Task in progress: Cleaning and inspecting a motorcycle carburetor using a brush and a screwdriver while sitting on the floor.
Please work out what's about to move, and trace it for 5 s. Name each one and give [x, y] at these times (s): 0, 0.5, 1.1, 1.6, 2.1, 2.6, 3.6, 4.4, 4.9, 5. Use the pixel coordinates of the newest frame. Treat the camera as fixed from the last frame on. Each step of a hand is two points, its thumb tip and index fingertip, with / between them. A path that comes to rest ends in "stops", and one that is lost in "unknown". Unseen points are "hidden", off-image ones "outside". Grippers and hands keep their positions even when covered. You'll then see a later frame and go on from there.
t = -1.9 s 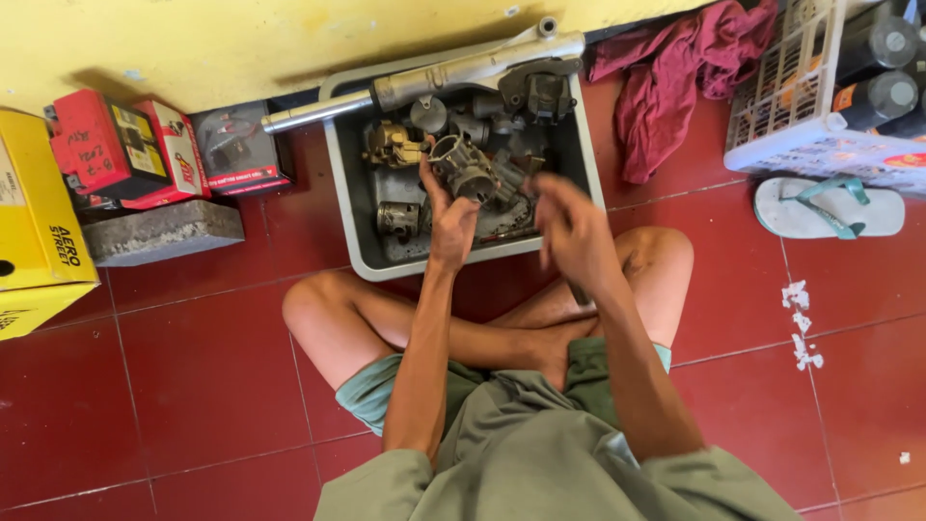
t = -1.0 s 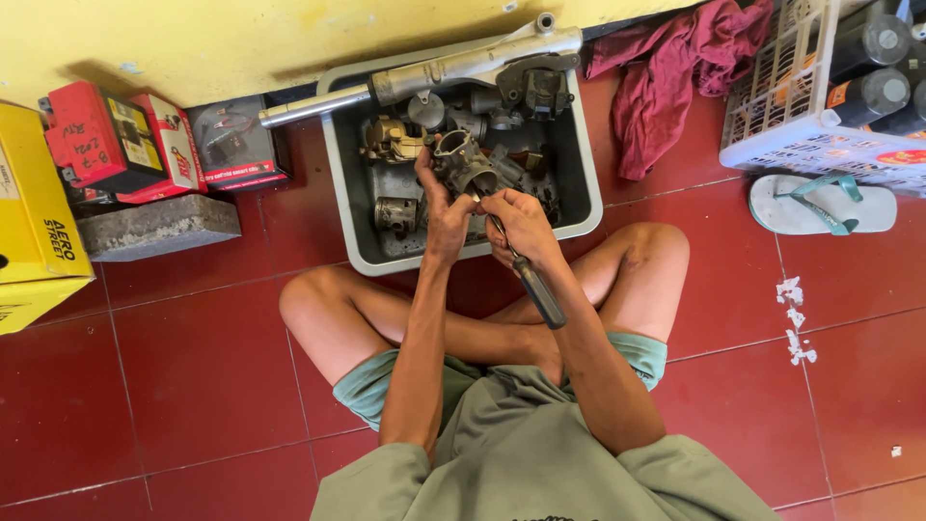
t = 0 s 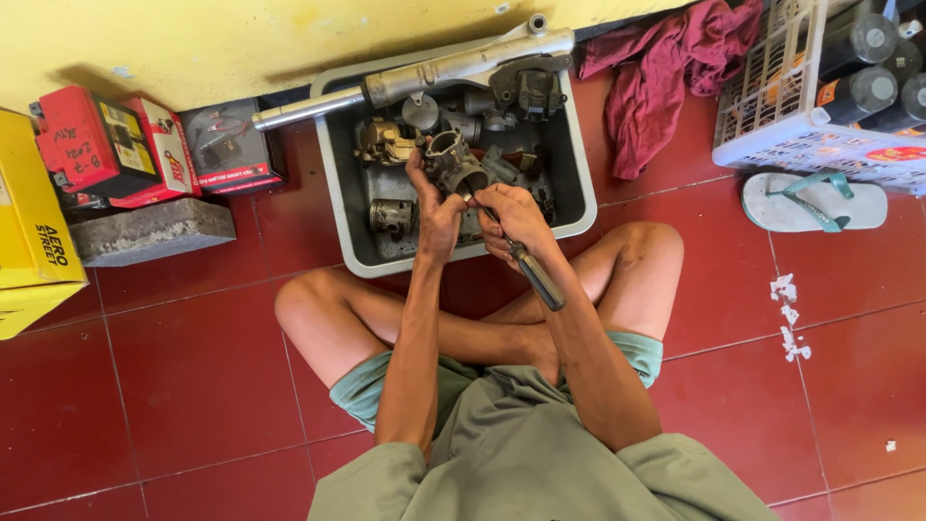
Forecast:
grey metal carburetor body: [454, 162] [451, 161] [451, 171] [459, 177] [437, 161] [413, 161] [408, 165] [420, 152] [416, 132] [416, 130]
dark-handled screwdriver: [519, 253] [518, 256] [517, 254] [516, 268] [545, 303] [561, 242] [578, 222] hidden hidden hidden
left hand: [464, 210]/[426, 147] [460, 206]/[420, 149] [462, 205]/[416, 150] [469, 199]/[419, 152] [432, 151]/[395, 136] [399, 153]/[414, 133] [383, 162]/[406, 139] [415, 147]/[399, 117] [417, 112]/[361, 101] [416, 118]/[360, 102]
right hand: [480, 195]/[478, 203] [475, 197]/[473, 205] [480, 196]/[481, 202] [479, 205]/[479, 208] [529, 223]/[515, 218] [510, 208]/[498, 197] [492, 190]/[498, 194] [480, 196]/[479, 196] [473, 172]/[460, 172] [474, 172]/[464, 173]

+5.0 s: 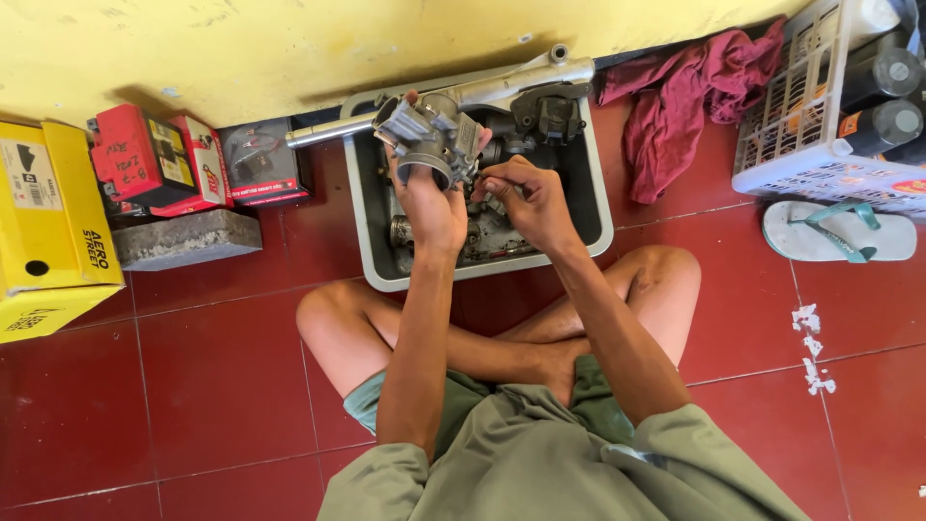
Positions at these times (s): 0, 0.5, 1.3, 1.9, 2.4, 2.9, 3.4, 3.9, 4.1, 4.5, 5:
grey metal carburetor body: [430, 139] [440, 138] [427, 149] [413, 196] [421, 198] [416, 203] [415, 205] [404, 206] stops
dark-handled screwdriver: hidden hidden [567, 226] [551, 206] [537, 189] [521, 220] [527, 228] [535, 212] [527, 205] [526, 195] [521, 190]
left hand: [430, 127]/[379, 112] [440, 135]/[389, 102] [425, 145]/[417, 122] [404, 187]/[418, 179] [410, 195]/[421, 169] [401, 198]/[423, 172] [400, 204]/[425, 185] [398, 205]/[416, 188] stops
right hand: [484, 181]/[475, 181] [477, 184]/[472, 216] [481, 196]/[488, 186] [520, 217]/[513, 203] [531, 202]/[528, 156] [529, 230]/[521, 221] [531, 233]/[530, 228] [550, 203]/[556, 190] [581, 175]/[564, 200] [583, 167]/[572, 196] [568, 177]/[563, 170]

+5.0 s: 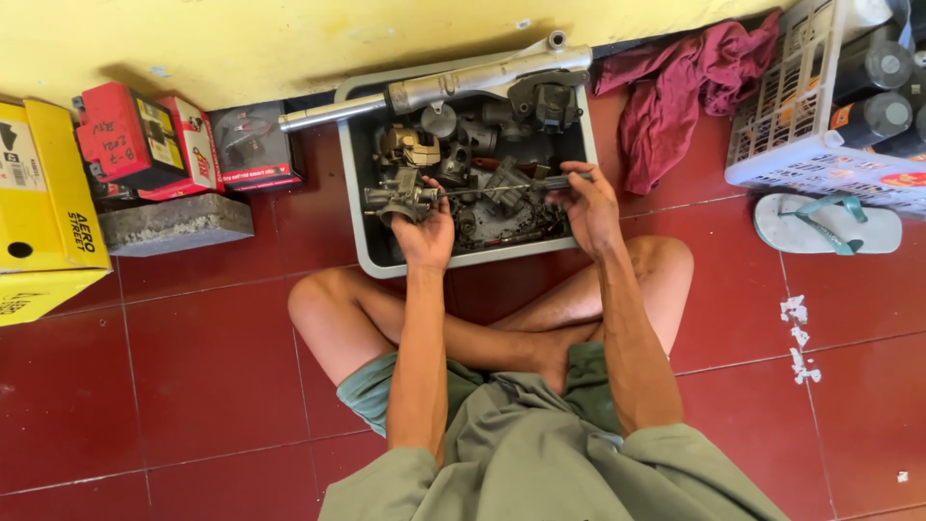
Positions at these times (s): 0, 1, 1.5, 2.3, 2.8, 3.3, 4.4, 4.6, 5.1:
grey metal carburetor body: [401, 197] [400, 199] [396, 198] [405, 196] [411, 200] [411, 200] [364, 144] [412, 158] [410, 177]
dark-handled screwdriver: [524, 185] [519, 187] [516, 191] [524, 180] [532, 184] [528, 183] [542, 168] [570, 188] [555, 174]
left hand: [392, 193]/[409, 181] [389, 194]/[403, 184] [384, 195]/[401, 183] [399, 190]/[413, 181] [401, 192]/[420, 185] [400, 190]/[414, 184] [361, 147]/[371, 126] [422, 147]/[379, 122] [407, 177]/[418, 154]
right hand: [572, 173]/[567, 165] [581, 159]/[556, 168] [572, 160]/[549, 181] [567, 161]/[574, 157] [568, 167]/[573, 162] [563, 173]/[569, 163] [601, 161]/[602, 150] [620, 157]/[629, 141] [629, 164]/[624, 168]

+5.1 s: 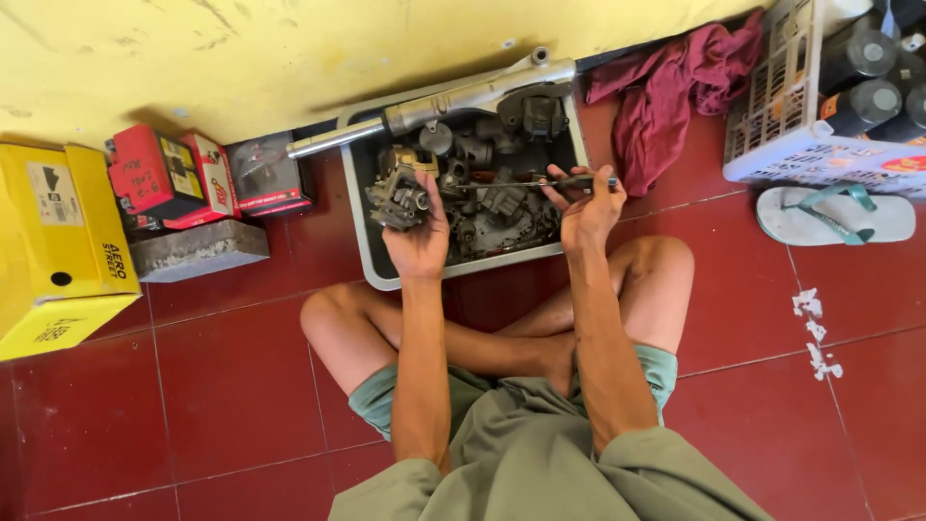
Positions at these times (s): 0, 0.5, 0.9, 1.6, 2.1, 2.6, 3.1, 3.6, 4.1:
grey metal carburetor body: [398, 198] [401, 198] [397, 197] [375, 182] [385, 179] [381, 168] [446, 185] [438, 188] [426, 193]
dark-handled screwdriver: [541, 184] [531, 190] [527, 192] [475, 214] [492, 192] [504, 227] [514, 259] [524, 288] [533, 258]
left hand: [395, 199]/[404, 176] [390, 196]/[402, 173] [388, 196]/[407, 172] [371, 180]/[383, 168] [379, 170]/[384, 157] [367, 162]/[380, 148] [447, 172]/[398, 162] [428, 178]/[428, 171] [416, 197]/[435, 180]
right hand: [613, 168]/[609, 173] [610, 173]/[621, 166] [595, 184]/[613, 175] [484, 216]/[473, 213] [507, 196]/[491, 198] [553, 219]/[533, 204] [503, 242]/[488, 254] [524, 251]/[507, 272] [526, 274]/[525, 251]

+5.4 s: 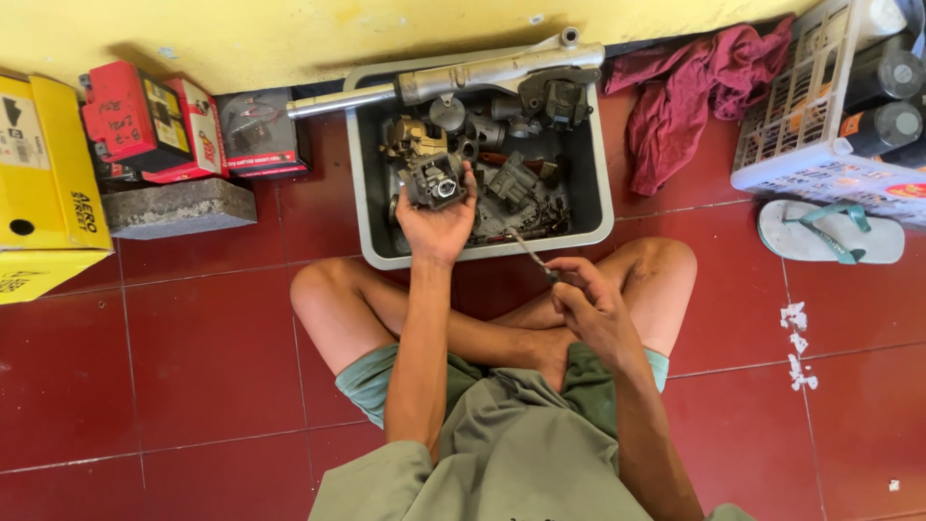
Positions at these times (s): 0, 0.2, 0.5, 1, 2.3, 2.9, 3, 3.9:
grey metal carburetor body: [435, 181] [442, 185] [444, 187] [446, 188] [440, 181] [417, 175] [421, 175] [481, 184]
dark-handled screwdriver: [551, 275] [525, 256] [523, 253] [527, 250] [547, 243] [509, 234] [508, 234] hidden
left hand: [411, 176]/[434, 160] [413, 175]/[436, 161] [418, 178]/[450, 171] [420, 175]/[451, 172] [420, 171]/[450, 159] [398, 172]/[426, 145] [402, 172]/[430, 143] [466, 182]/[492, 163]
right hand: [560, 286]/[549, 264] [533, 269]/[522, 248] [531, 265]/[520, 248] [535, 265]/[527, 246] [554, 257]/[545, 236] [514, 236]/[505, 239] [512, 240]/[504, 241] [535, 178]/[535, 172]

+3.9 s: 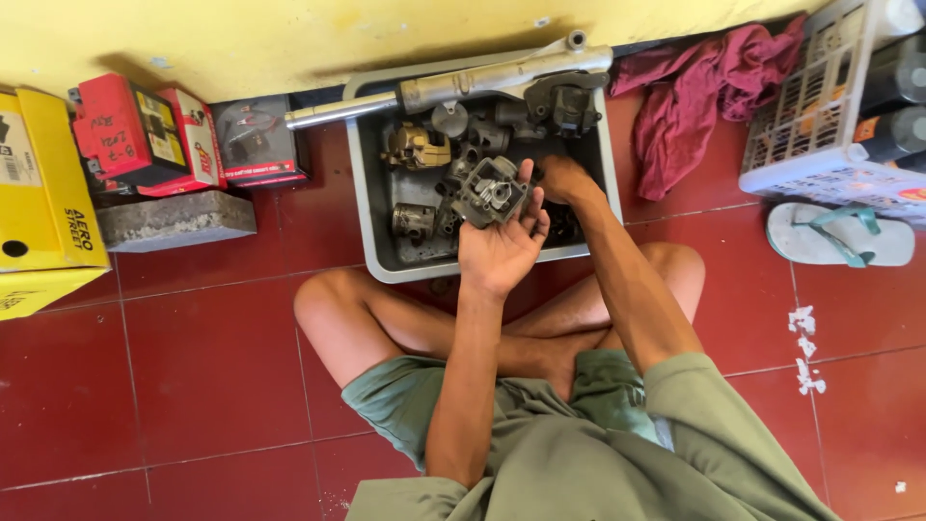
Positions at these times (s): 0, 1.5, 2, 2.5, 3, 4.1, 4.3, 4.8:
grey metal carburetor body: [492, 192] [481, 205] [475, 207] [487, 210] [493, 216] [497, 225] stops
orange-handled paintbrush: hidden [592, 234] [578, 223] [561, 241] [604, 227] [572, 206] [556, 200] [549, 216]
left hand: [477, 191]/[503, 172] [468, 198]/[503, 175] [463, 203]/[490, 179] [476, 205]/[506, 178] [477, 208]/[514, 181] [484, 220]/[517, 203] [488, 221]/[515, 211] [490, 224]/[517, 213]
right hand: [542, 183]/[541, 177] [576, 212]/[578, 228] [570, 212]/[575, 202] [544, 243]/[556, 231] [593, 231]/[605, 218] [552, 209]/[544, 207] [540, 208]/[542, 193] [522, 225]/[527, 226]

